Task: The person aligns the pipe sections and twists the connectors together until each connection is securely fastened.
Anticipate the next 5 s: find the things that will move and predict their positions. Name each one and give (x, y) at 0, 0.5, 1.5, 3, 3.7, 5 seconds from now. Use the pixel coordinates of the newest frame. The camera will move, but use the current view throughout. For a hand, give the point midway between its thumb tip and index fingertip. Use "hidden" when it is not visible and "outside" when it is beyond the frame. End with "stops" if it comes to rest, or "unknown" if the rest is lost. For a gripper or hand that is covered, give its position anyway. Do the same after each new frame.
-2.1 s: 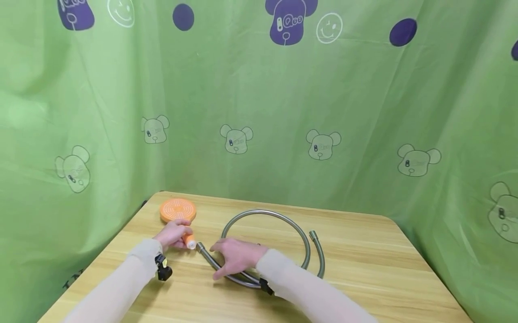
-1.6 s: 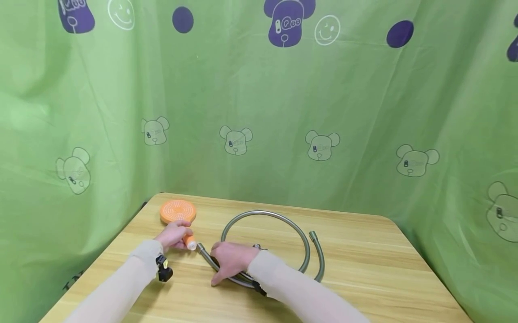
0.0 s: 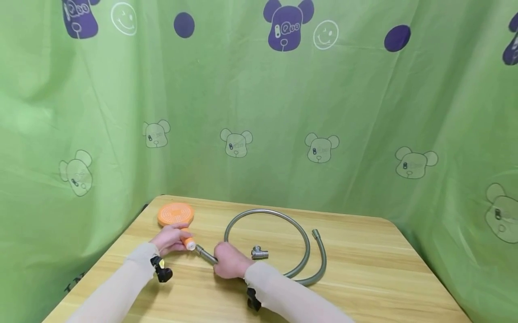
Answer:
orange shower head: (178, 221) (173, 219) (168, 212) (165, 207) (161, 205) (162, 203)
left hand: (204, 229) (200, 227) (198, 222) (198, 219) (197, 215) (199, 212)
right hand: (233, 265) (228, 264) (223, 246) (216, 237) (213, 234) (212, 233)

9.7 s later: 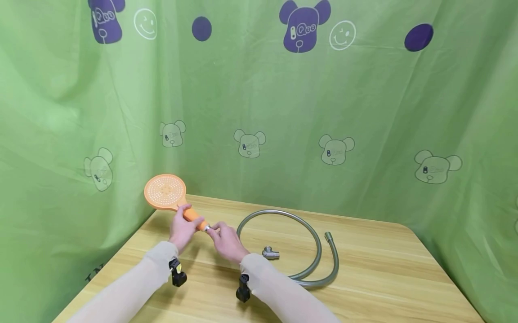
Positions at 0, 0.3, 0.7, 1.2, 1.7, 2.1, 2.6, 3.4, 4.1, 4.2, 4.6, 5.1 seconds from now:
orange shower head: (172, 198) (171, 198) (171, 198) (170, 199) (171, 199) (171, 198) (170, 194) (174, 182) stops
left hand: (211, 211) (211, 211) (211, 210) (210, 210) (211, 210) (211, 210) (211, 208) (215, 198) stops
right hand: (223, 230) (224, 229) (223, 231) (223, 230) (225, 229) (222, 231) (222, 227) (226, 222) stops

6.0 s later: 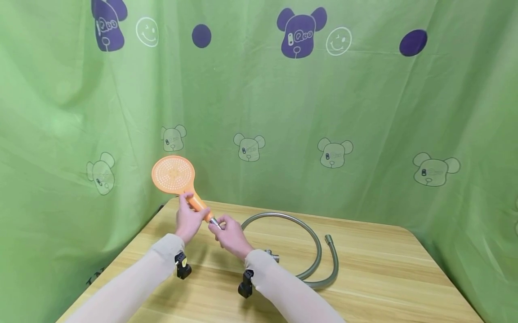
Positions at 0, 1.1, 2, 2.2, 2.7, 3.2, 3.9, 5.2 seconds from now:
orange shower head: (179, 184) (179, 193) (182, 205) (183, 207) (184, 213) (186, 218) stops
left hand: (216, 200) (213, 208) (214, 217) (214, 219) (214, 223) (217, 227) (215, 230) (259, 223)
right hand: (225, 225) (248, 222) (282, 232) (287, 234) (293, 235) (299, 235) (306, 235) (324, 234)

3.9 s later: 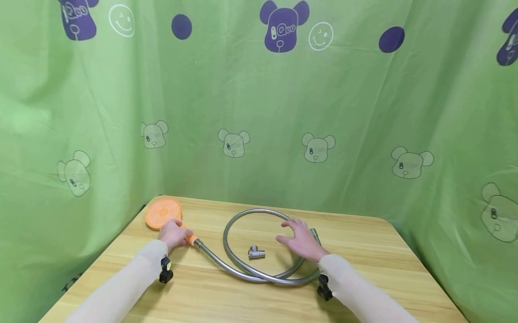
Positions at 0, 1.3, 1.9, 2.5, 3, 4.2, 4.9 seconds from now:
left hand: (201, 228) (245, 220) (261, 229) (261, 234) (262, 233) (266, 249) (268, 250)
right hand: (291, 229) (309, 228) (318, 233) (324, 236) (326, 240) (330, 244) (327, 237)

